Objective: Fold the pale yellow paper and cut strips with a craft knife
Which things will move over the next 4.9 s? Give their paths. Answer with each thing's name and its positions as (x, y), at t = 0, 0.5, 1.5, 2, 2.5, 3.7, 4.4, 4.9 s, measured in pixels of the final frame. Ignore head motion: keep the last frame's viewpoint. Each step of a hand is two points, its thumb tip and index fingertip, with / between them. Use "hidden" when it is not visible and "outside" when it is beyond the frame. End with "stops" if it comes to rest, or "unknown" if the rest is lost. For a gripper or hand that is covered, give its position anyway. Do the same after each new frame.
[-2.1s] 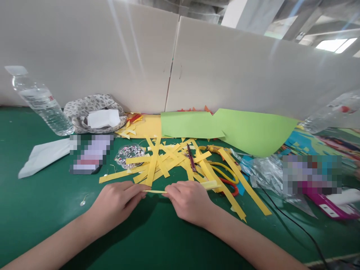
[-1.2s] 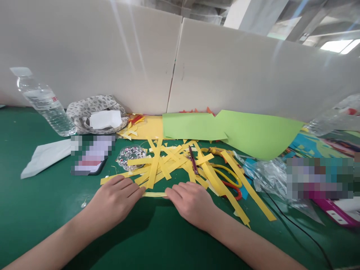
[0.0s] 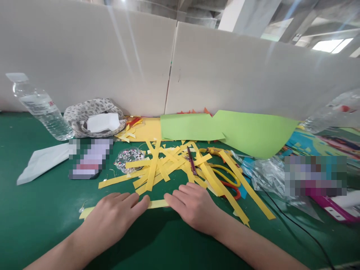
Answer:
folded pale yellow paper strip: (153, 204) (159, 198) (163, 233) (161, 247) (197, 199) (157, 207) (149, 232) (141, 233)
left hand: (132, 203)/(143, 204) (133, 200)/(145, 197) (157, 233)/(155, 238) (159, 256)/(138, 257) outside (136, 207)/(146, 203) unknown
right hand: (170, 198)/(170, 197) (173, 190)/(166, 179) (168, 228)/(172, 231) (159, 250)/(174, 239) (161, 251)/(177, 251) (159, 210)/(171, 212) (153, 238)/(169, 231) (152, 238)/(167, 230)

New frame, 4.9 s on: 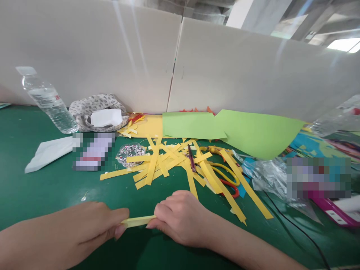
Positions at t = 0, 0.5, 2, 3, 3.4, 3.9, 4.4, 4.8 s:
folded pale yellow paper strip: (139, 221) (149, 190) (190, 211) (192, 215) (184, 207) (164, 207) (159, 198) (159, 198)
right hand: (149, 226)/(163, 220) (164, 191)/(175, 196) (161, 202)/(168, 218) (160, 219)/(177, 223) (158, 204)/(177, 213) (156, 204)/(180, 212) (176, 178)/(189, 202) (183, 177)/(188, 207)

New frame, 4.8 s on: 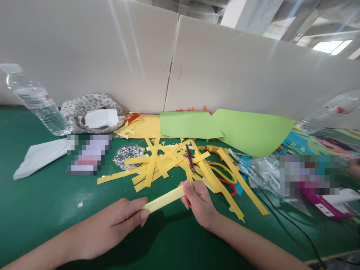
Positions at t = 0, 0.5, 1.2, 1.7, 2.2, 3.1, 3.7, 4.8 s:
folded pale yellow paper strip: (160, 202) (172, 198) (196, 221) (195, 210) (180, 222) (163, 190) (158, 186) (155, 194)
left hand: (149, 211)/(144, 225) (154, 206)/(150, 221) (155, 207)/(148, 222) (144, 203)/(145, 210) (144, 210)/(142, 212) (138, 194)/(130, 205) (132, 188)/(132, 192) (138, 194)/(137, 194)
right hand: (185, 179)/(190, 209) (166, 194)/(177, 221) (162, 209)/(174, 223) (165, 199)/(179, 214) (158, 215)/(177, 223) (198, 169)/(193, 198) (200, 165)/(195, 177) (168, 189)/(168, 186)

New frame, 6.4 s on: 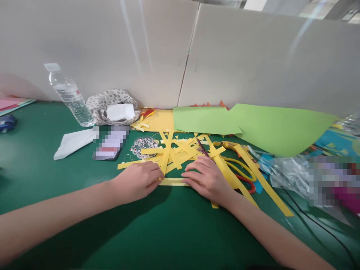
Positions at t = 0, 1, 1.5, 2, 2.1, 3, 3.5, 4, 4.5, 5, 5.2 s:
folded pale yellow paper strip: (173, 182) (171, 176) (174, 181) (175, 184) (175, 176) (183, 161) (215, 175) (228, 187) (227, 191) (217, 177) (213, 195)
left hand: (158, 178)/(160, 179) (153, 175)/(164, 175) (163, 180)/(161, 187) (166, 182)/(160, 189) (162, 177)/(157, 182) (157, 161)/(151, 171) (173, 174)/(167, 189) (178, 185)/(177, 200) (164, 184)/(157, 196) (159, 180)/(151, 190) (160, 169)/(152, 184)
right hand: (185, 178)/(183, 176) (181, 179)/(179, 172) (178, 181)/(181, 182) (178, 183)/(183, 186) (181, 177)/(186, 179) (211, 152)/(212, 165) (193, 168)/(197, 189) (184, 181)/(190, 199) (176, 183)/(184, 199) (166, 173)/(171, 186) (166, 173)/(168, 190)

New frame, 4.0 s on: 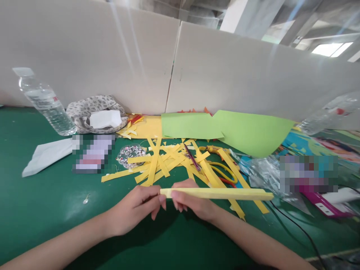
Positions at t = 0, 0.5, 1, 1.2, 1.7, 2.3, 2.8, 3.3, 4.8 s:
folded pale yellow paper strip: (211, 194) (210, 197) (201, 184) (198, 202) (188, 186) (188, 192) (177, 209) (180, 187) (165, 192)
left hand: (165, 195)/(164, 210) (151, 195)/(144, 209) (146, 191)/(137, 203) (146, 180)/(139, 196) (147, 193)/(141, 200) (151, 179)/(139, 201) (148, 192)/(138, 197) (150, 179)/(141, 201) (149, 190)/(142, 200)
right hand: (171, 191)/(177, 208) (162, 193)/(171, 209) (153, 183)/(158, 196) (153, 183)/(155, 201) (153, 186)/(156, 208) (157, 178)/(155, 197) (152, 187)/(160, 200) (160, 177)/(163, 198) (153, 183)/(159, 201)

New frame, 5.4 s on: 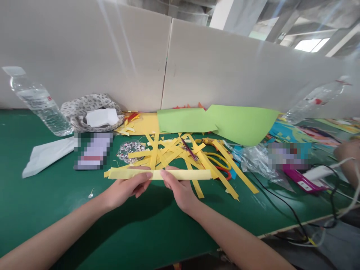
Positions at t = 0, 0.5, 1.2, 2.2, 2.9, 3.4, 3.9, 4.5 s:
folded pale yellow paper strip: (160, 175) (156, 179) (151, 183) (139, 171) (160, 173) (170, 175) (165, 166) (167, 167)
left hand: (151, 172)/(143, 191) (148, 181)/(145, 188) (150, 186)/(149, 187) (153, 168)/(150, 185) (147, 161)/(144, 181) (141, 158)/(142, 185) (143, 156)/(150, 167) (149, 164)/(154, 159)
right hand: (162, 170)/(169, 186) (156, 176)/(163, 187) (153, 182)/(165, 192) (165, 158)/(171, 182) (162, 162)/(171, 184) (156, 166)/(162, 190) (164, 160)/(164, 167) (165, 161)/(163, 161)

